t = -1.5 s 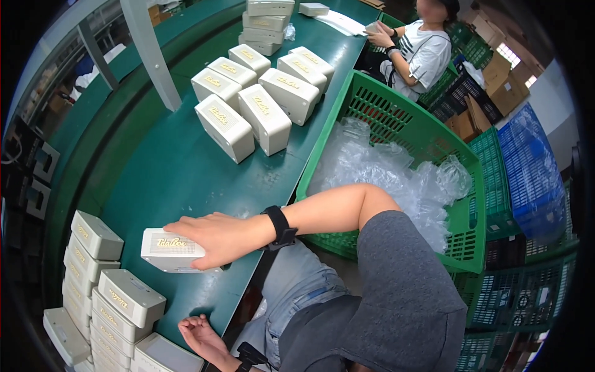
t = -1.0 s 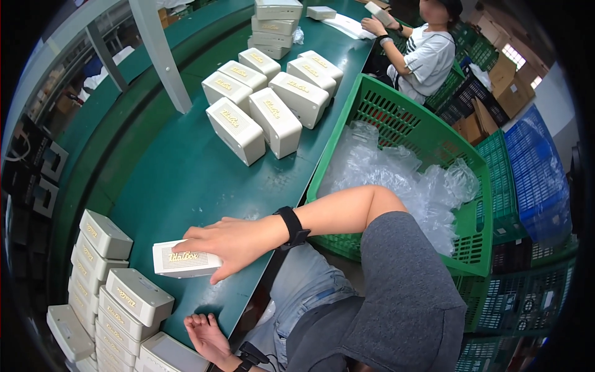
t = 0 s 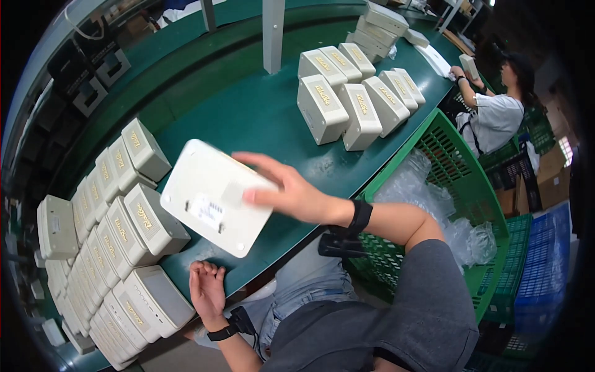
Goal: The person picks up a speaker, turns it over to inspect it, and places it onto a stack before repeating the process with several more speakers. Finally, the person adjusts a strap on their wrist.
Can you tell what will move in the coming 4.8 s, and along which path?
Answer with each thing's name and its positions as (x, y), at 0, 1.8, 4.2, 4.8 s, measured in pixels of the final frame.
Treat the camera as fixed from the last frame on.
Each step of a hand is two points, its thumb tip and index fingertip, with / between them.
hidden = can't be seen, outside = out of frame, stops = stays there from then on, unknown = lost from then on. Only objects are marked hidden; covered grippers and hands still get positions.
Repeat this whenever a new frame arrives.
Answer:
cream speaker with gold logo: (219, 197) (300, 81) stops
cream speaker with gold logo: (322, 110) (335, 129) (352, 124) (352, 124)
left hand: (194, 274)/(199, 267) (202, 277)/(209, 271) (205, 270)/(212, 261) (203, 279)/(210, 269)
right hand: (251, 182)/(236, 176) (338, 118)/(321, 89) unknown

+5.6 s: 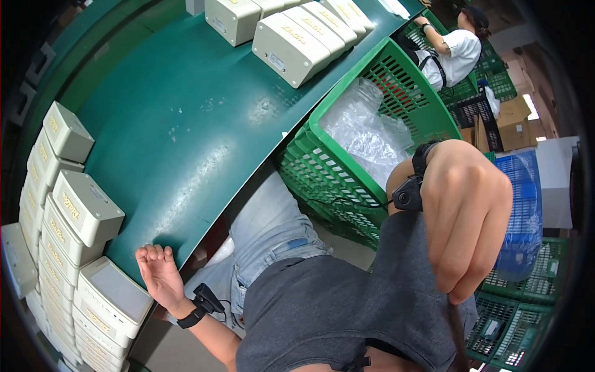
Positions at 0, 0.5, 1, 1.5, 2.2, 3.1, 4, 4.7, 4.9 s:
left hand: (142, 265)/(143, 255) (143, 263)/(145, 251) (149, 246)/(151, 235) (148, 253)/(152, 240) (134, 236)/(128, 218) (115, 244)/(112, 225) (115, 248)/(115, 228) (113, 254)/(112, 234) (114, 257)/(112, 233)
right hand: (465, 284)/(453, 289) (554, 242)/(546, 256) (202, 250)/(197, 247) (227, 254)/(222, 253) (241, 268)/(236, 262) (215, 294)/(211, 282) (191, 283)/(189, 269) (232, 252)/(226, 247) (232, 253)/(228, 248)

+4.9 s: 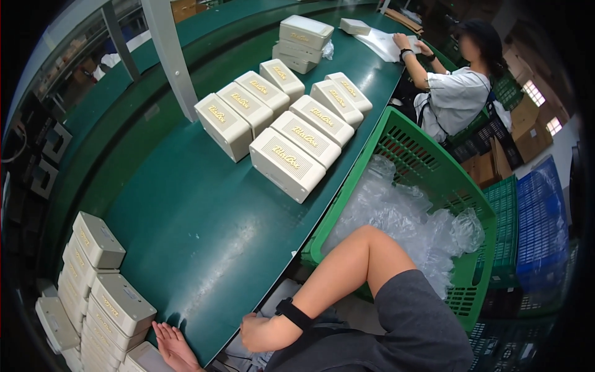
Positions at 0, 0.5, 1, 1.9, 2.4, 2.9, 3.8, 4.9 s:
left hand: (157, 340)/(153, 321) (159, 338)/(156, 325) (159, 337)/(157, 321) (159, 335)/(157, 318) (168, 329)/(165, 314) stops
right hand: (261, 338)/(257, 335) (268, 335)/(264, 331) (267, 337)/(263, 332) (243, 344)/(235, 340) outside unknown

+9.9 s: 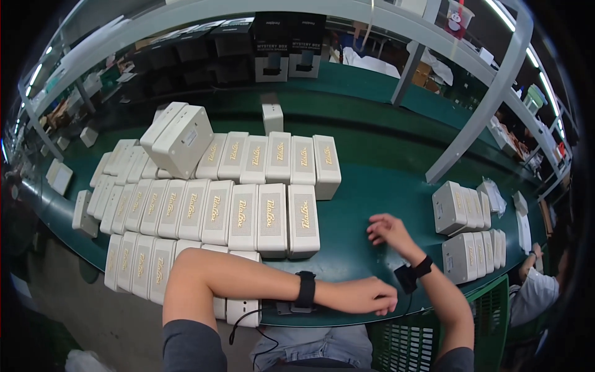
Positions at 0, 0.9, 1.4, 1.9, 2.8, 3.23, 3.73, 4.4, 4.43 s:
cream speaker with gold logo: (272, 117) (272, 117) (284, 120) (397, 126) (402, 244) (386, 240) (397, 240) (397, 234) (396, 234)
left hand: (394, 303)/(390, 309) (395, 293)/(388, 298) (392, 305)/(384, 309) (349, 316)/(357, 301) (365, 215)/(354, 214) (368, 226)/(345, 216) (371, 217)/(373, 216) (376, 240)/(368, 229) (376, 241)/(368, 228)
right hand: (375, 226)/(371, 221) (293, 115)/(302, 102) (284, 122)/(295, 103) (422, 139)/(416, 131) (388, 272)/(407, 240) (394, 266)/(390, 244) (386, 276)/(400, 245) (409, 258)/(394, 239) (409, 260)/(394, 240)

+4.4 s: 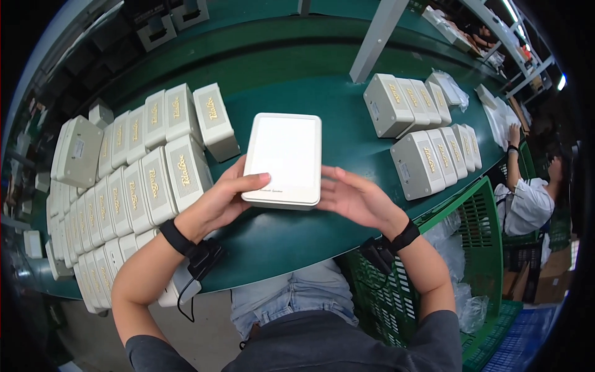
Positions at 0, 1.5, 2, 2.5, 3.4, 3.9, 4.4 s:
cream speaker with gold logo: (283, 160) (288, 213) (395, 134) (476, 152) (288, 229) (440, 124) (504, 149)
left hand: (269, 175)/(272, 157) (251, 165)/(282, 146) (259, 147)/(270, 153) (298, 185)/(275, 133) (288, 225)/(281, 182) (278, 208)/(267, 155) (262, 231)/(263, 194)
right hand: (332, 185)/(315, 161) (327, 181)/(303, 197) (417, 164)/(374, 156) (460, 204)/(453, 170) (310, 262)/(302, 200) (465, 138)/(444, 129) (501, 153)/(510, 154)

